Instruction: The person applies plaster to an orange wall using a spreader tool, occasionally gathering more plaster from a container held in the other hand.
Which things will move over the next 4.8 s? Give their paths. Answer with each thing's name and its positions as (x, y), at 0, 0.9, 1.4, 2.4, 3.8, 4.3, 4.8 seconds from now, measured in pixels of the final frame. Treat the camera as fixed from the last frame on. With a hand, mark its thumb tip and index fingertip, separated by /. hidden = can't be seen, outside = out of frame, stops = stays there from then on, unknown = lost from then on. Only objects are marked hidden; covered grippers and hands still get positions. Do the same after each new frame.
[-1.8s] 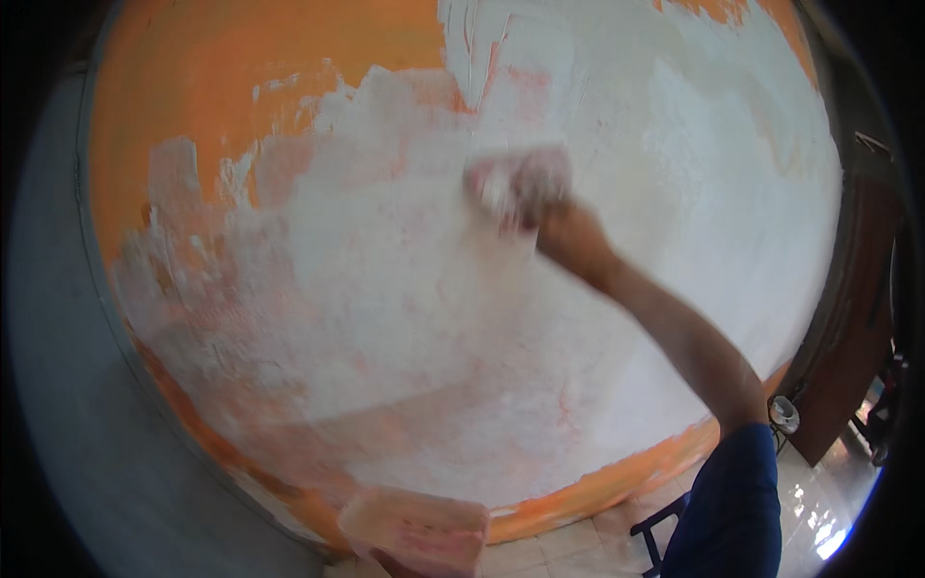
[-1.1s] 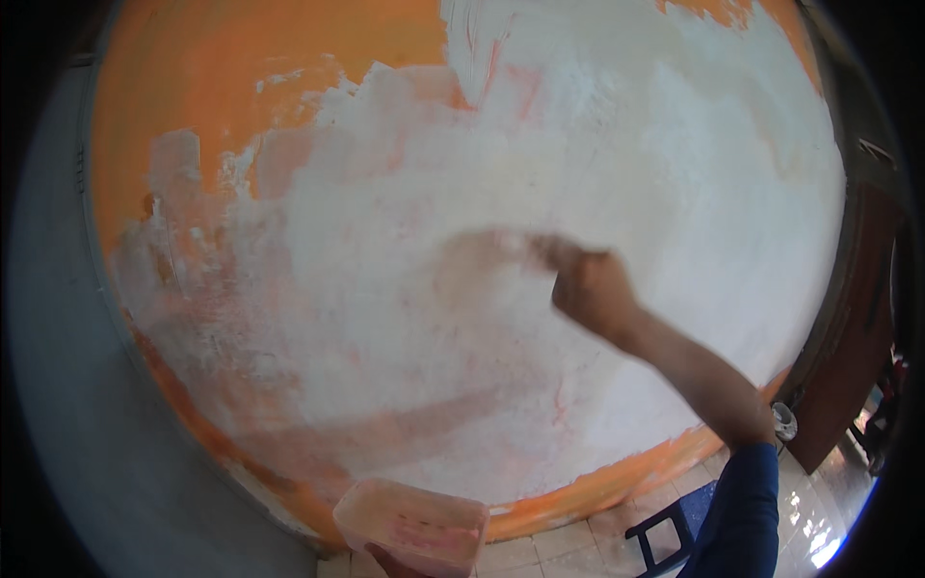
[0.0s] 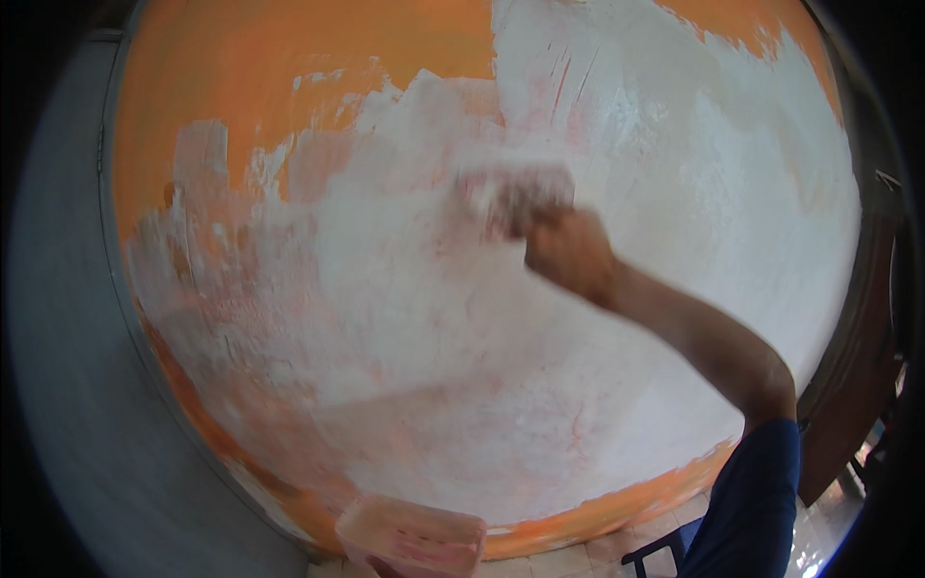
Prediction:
red plaster spreader: (516, 198) (597, 12) (536, 53) (492, 8) (518, 272) (547, 54) (578, 6)
translucent plastic plaster container: (410, 538) (412, 535) (399, 545) hidden (369, 544) (386, 536) (384, 538)
right hand: (537, 233)/(510, 210) (624, 33)/(606, 10) (546, 78)/(535, 60) (494, 33)/(493, 32) (569, 297)/(541, 266) (566, 89)/(550, 74) (602, 37)/(587, 25)

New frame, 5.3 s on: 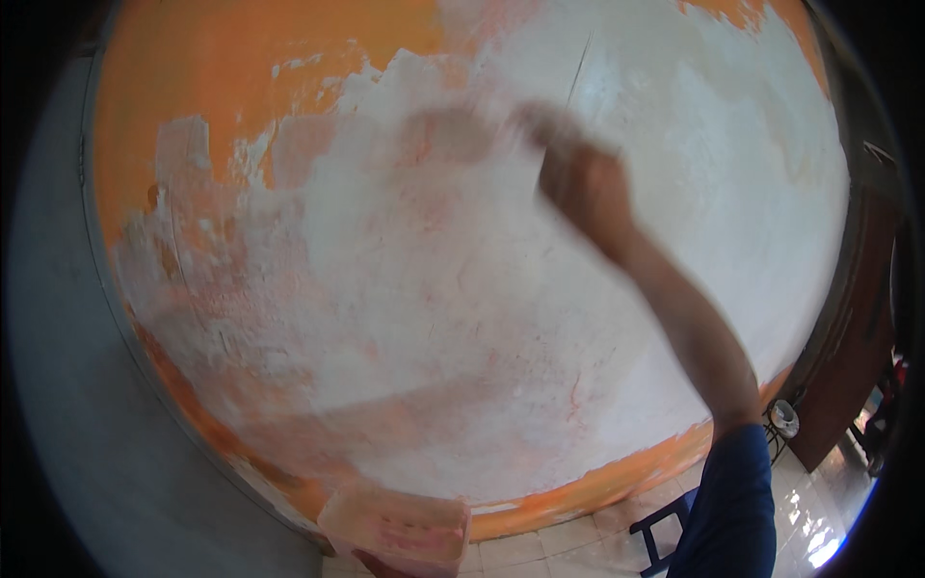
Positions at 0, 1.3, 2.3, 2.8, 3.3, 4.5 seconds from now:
red plaster spreader: (535, 124) (492, 130) (520, 105) (590, 22) (603, 97) (482, 119)
translucent plastic plaster container: (395, 532) (396, 544) (387, 544) (376, 543) (380, 540) (383, 540)
left hand: (354, 555)/(377, 513) (353, 569)/(382, 530) (350, 569)/(376, 531) (340, 571)/(361, 535) stops
right hand: (557, 166)/(526, 127) (522, 162)/(490, 133) (526, 158)/(509, 144) (609, 55)/(589, 30) (617, 133)/(608, 90) (495, 149)/(465, 122)

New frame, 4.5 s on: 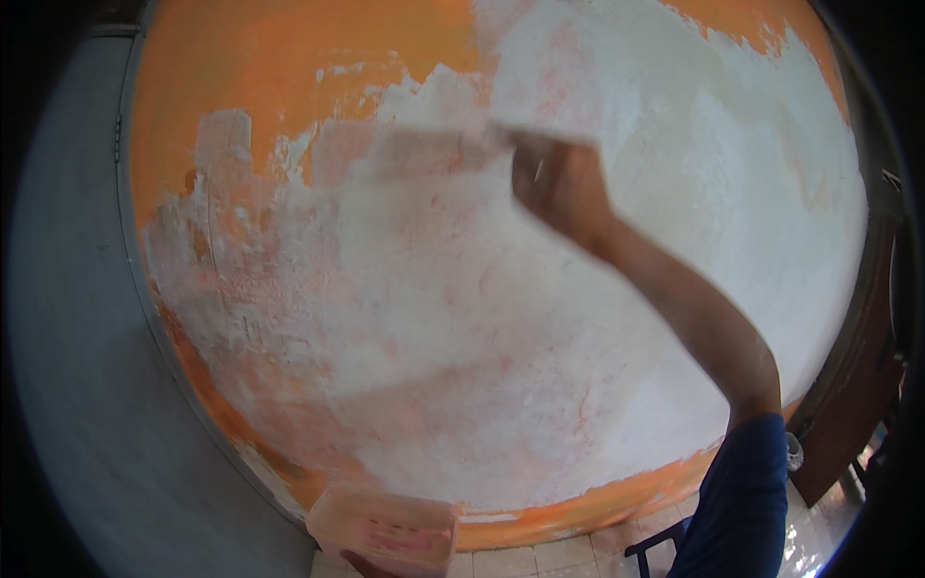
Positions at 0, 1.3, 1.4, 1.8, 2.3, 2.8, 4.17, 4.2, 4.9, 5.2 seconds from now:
red plaster spreader: (517, 136) (480, 198) (484, 74) (417, 373) (489, 257) (612, 94) (607, 55) (602, 51) (462, 142) (398, 362)
translucent plastic plaster container: (383, 532) (354, 532) (358, 530) (356, 531) (351, 534) (341, 533) (346, 529) (345, 530) (355, 530) (347, 531)
left hand: (342, 553)/(368, 522) (313, 551)/(347, 522) (316, 544)/(352, 519) (313, 544)/(347, 518) (308, 550)/(342, 522) (300, 549)/(330, 520) (303, 548)/(334, 519) (303, 548)/(334, 520) (313, 543)/(346, 516) (307, 549)/(337, 521)
right hand: (528, 165)/(502, 138) (485, 231)/(468, 194) (509, 106)/(494, 82) (438, 396)/(410, 376) (500, 319)/(485, 302) (635, 130)/(622, 103) (608, 88)/(598, 62) (621, 75)/(611, 48) (473, 188)/(453, 151) (424, 396)/(395, 372)

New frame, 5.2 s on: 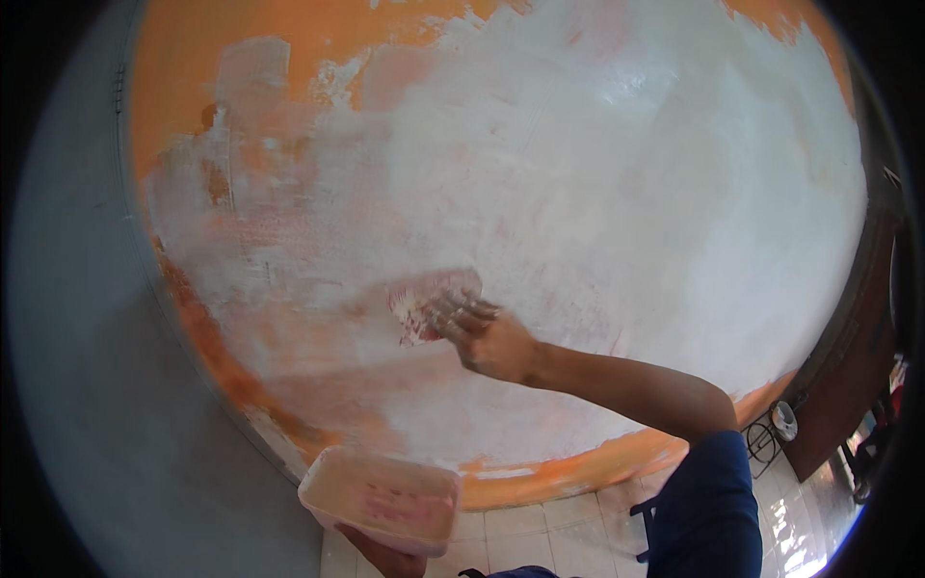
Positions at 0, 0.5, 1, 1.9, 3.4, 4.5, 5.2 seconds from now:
red plaster spreader: (434, 305) (454, 306) (484, 117) (459, 368) (500, 252) (647, 25) (638, 62)
translucent plastic plaster container: (380, 500) (379, 507) (375, 507) (375, 511) (358, 515) (362, 509) (351, 520)
left hand: (341, 526)/(366, 489) (345, 532)/(359, 495) (337, 532)/(363, 494) (337, 541)/(366, 504) (320, 543)/(343, 505) (324, 540)/(348, 501) (307, 551)/(335, 505)
right hand: (462, 341)/(432, 316) (475, 349)/(452, 325) (494, 177)/(480, 153) (481, 393)/(462, 376) (518, 301)/(504, 267) (650, 76)/(647, 52) (631, 110)/(630, 82)

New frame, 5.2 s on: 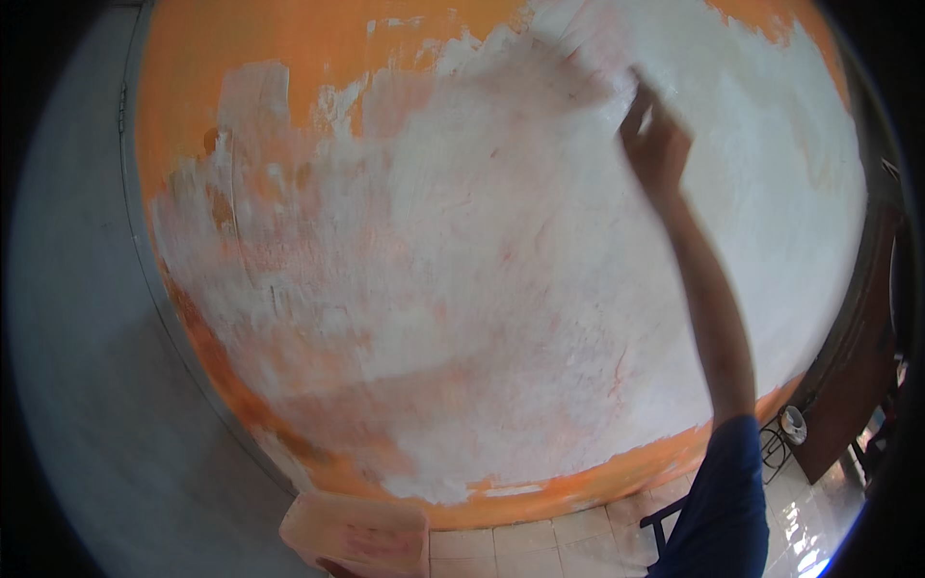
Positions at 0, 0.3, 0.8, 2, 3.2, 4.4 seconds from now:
red plaster spreader: (627, 75) (525, 236) (644, 24) (413, 367) (472, 207) (505, 185)
left hand: (310, 566)/(339, 522) (319, 563)/(344, 525) (318, 559)/(339, 521) (329, 555)/(353, 515) (329, 556)/(349, 521) (325, 577)/(343, 537)
right hand: (623, 124)/(620, 96) (533, 296)/(531, 268) (654, 60)/(651, 44) (443, 397)/(420, 384) (479, 258)/(455, 213) (528, 239)/(517, 188)

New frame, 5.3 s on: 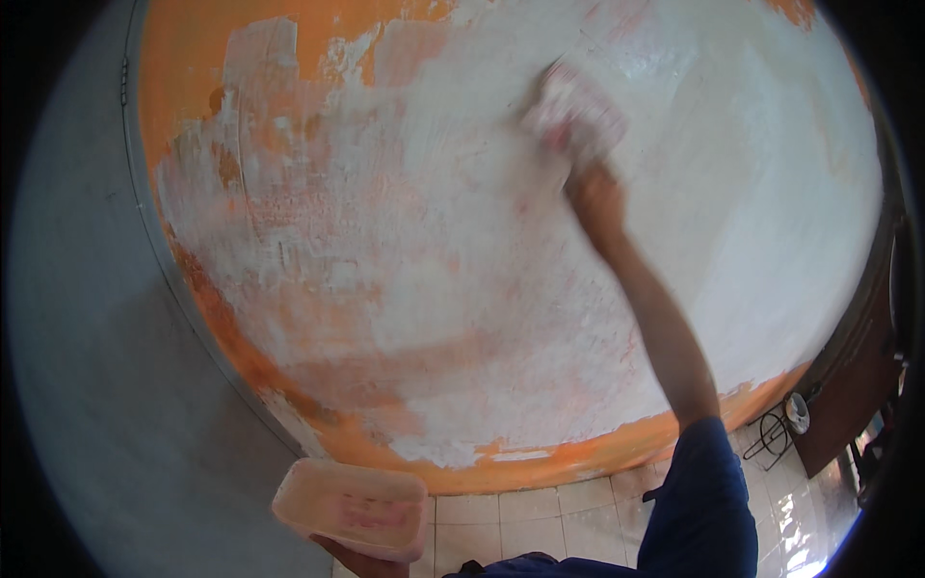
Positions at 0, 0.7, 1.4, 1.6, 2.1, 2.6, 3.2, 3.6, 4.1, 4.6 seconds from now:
red plaster spreader: (574, 116) (475, 98) (448, 132) (421, 320) (523, 105) (461, 208) (441, 283) (564, 76) outside (436, 239)
right hand: (576, 190)/(576, 185) (480, 174)/(472, 148) (451, 196)/(432, 155) (432, 364)/(418, 337) (524, 172)/(509, 127) (489, 264)/(481, 236) (482, 327)/(472, 301) (570, 139)/(570, 132) (671, 18)/(668, 9) (469, 268)/(457, 242)

